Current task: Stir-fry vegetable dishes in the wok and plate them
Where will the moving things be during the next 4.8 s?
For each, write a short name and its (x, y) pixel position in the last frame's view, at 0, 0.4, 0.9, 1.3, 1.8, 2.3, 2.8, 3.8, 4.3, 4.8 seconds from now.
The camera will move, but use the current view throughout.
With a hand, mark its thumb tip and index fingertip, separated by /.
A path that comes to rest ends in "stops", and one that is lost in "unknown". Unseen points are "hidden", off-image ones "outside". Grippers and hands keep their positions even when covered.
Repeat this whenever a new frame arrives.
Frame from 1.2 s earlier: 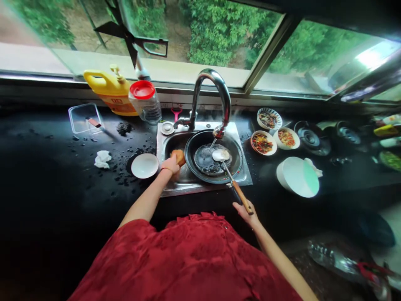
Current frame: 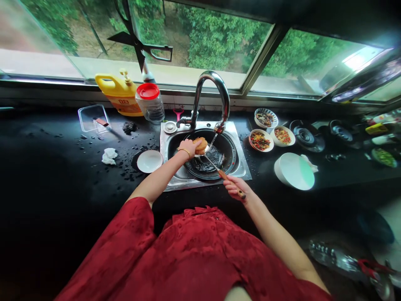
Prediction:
metal spatula with wooden handle: (219, 171) (221, 174) (221, 175) (220, 175) (221, 174) (225, 171) (222, 179) (250, 164) (250, 160) (250, 160)
orange dishcloth: (200, 145) (207, 150) (207, 151) (204, 145) (201, 142) (192, 142) (205, 142) (196, 143) (212, 161) (205, 158)
left hand: (195, 154)/(201, 142) (203, 154)/(207, 149) (204, 154)/(209, 150) (206, 152)/(209, 148) (204, 150)/(207, 145) (192, 147)/(195, 142) (207, 148)/(210, 144) (197, 148)/(198, 140) (213, 157)/(214, 153) unknown
right hand: (225, 176)/(221, 175) (225, 186)/(223, 184) (222, 185)/(220, 185) (221, 186)/(221, 184) (222, 185)/(220, 182) (227, 190)/(226, 177) (235, 199)/(231, 187) (253, 178)/(255, 171) (238, 191)/(237, 195) (234, 194)/(228, 192)

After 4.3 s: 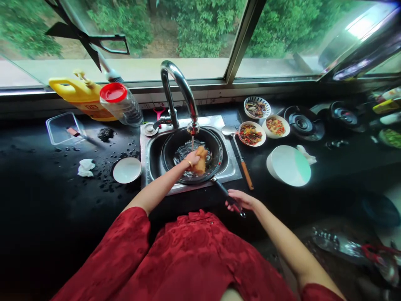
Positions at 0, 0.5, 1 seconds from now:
black wok: (192, 156) (195, 154) (199, 149)
orange dishcloth: (200, 161) (191, 158) (183, 156)
right hand: (226, 193)/(226, 197) (220, 197)/(216, 194) (226, 198)/(226, 192)

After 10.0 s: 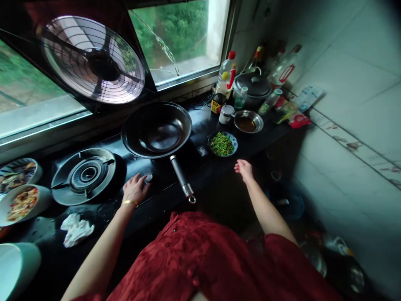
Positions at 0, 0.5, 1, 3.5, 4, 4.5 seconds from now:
blue plate of green vegetables: (222, 144) (225, 146) (227, 168) outside hidden hidden
left hand: (147, 184)/(146, 177) (121, 232)/(123, 224) (99, 254)/(104, 244) unknown
right hand: (238, 161)/(236, 161) (234, 152)/(235, 151) (229, 179)/(234, 174) outside unknown

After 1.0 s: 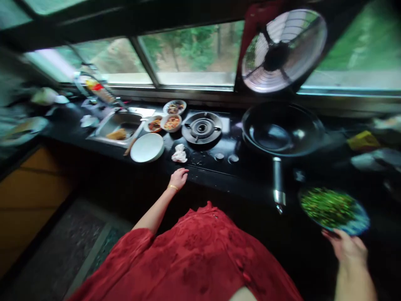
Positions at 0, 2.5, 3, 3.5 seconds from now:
blue plate of green vegetables: (333, 211) outside outside hidden
right hand: (327, 224)/(337, 224) outside outside unknown

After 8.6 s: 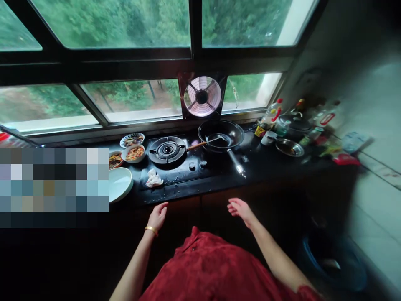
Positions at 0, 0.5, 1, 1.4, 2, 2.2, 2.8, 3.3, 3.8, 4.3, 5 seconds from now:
metal spatula with wooden handle: (206, 142) (205, 140) (216, 165) (214, 176) (203, 167) (201, 167) (202, 167) (200, 162) (204, 160) stops
crumpled white tissue: (154, 179) (154, 178) (173, 138) (198, 142) (182, 134) (182, 139) (180, 138) (198, 158) (180, 142) (162, 127) (191, 124)
left hand: (165, 207)/(168, 204) (155, 182)/(152, 178) (169, 145)/(171, 143) (196, 145)/(199, 141) (179, 140)/(180, 134) (183, 145)/(184, 139) (181, 147)/(182, 144) (198, 163)/(201, 159) unknown
right hand: (230, 203)/(229, 201) (199, 141)/(197, 147) (220, 183)/(221, 187) (224, 193)/(224, 198) (217, 186)/(217, 193) (214, 186)/(216, 193) (212, 184)/(215, 189) (210, 180)/(213, 185) (214, 173)/(210, 179) stops

